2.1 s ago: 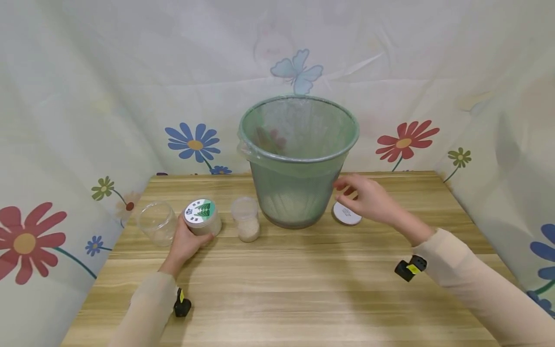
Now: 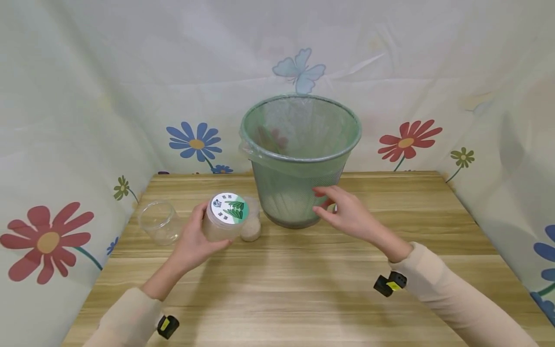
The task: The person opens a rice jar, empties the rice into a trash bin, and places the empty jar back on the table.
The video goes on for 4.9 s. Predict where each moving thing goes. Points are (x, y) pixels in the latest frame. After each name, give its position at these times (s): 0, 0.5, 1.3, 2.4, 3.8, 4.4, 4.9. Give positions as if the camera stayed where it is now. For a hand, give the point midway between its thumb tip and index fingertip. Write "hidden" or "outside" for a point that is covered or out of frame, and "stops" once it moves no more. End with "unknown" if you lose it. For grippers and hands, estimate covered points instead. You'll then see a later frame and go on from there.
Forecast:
clear jar of rice: (223, 223) (249, 222) (279, 224) (289, 227) stops
jar lid with green tree print: (230, 208) (259, 210) (293, 217) (306, 219) (307, 219) (308, 223) (308, 226)
left hand: (229, 220) (254, 220) (283, 222) (295, 227) stops
right hand: (316, 200) (309, 202) (302, 201) (301, 216) (302, 213) (301, 219) (301, 225)

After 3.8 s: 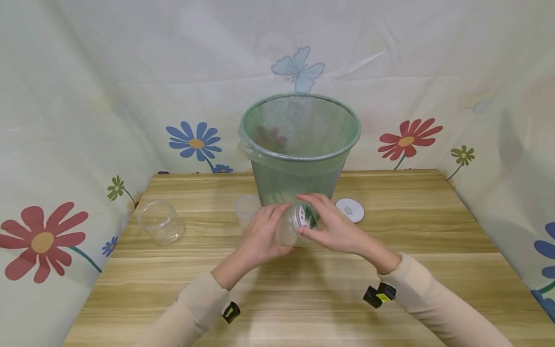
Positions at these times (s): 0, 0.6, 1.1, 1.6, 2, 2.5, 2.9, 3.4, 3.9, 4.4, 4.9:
right hand: (302, 212) (301, 218) (300, 224) (299, 219) (302, 214) (303, 219) (304, 226) (305, 231) (304, 217) (304, 222) (306, 229)

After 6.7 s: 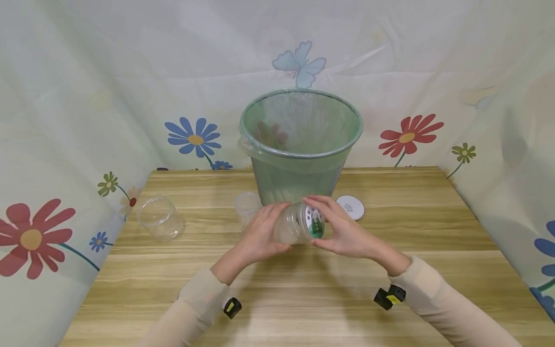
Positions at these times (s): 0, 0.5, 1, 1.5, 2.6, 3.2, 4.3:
jar lid with green tree print: (314, 222) (326, 216) (338, 215) (349, 217) (376, 221) stops
right hand: (312, 220) (323, 215) (335, 214) (345, 216) (372, 219) (375, 218) (374, 211)

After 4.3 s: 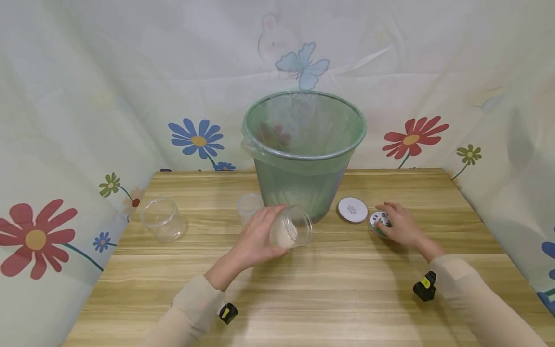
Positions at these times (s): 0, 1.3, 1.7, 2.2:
clear jar of rice: (290, 227) (252, 204) (226, 191) hidden
left hand: (290, 227) (254, 204) (229, 192) unknown
right hand: (378, 214) (375, 170) (375, 154) unknown

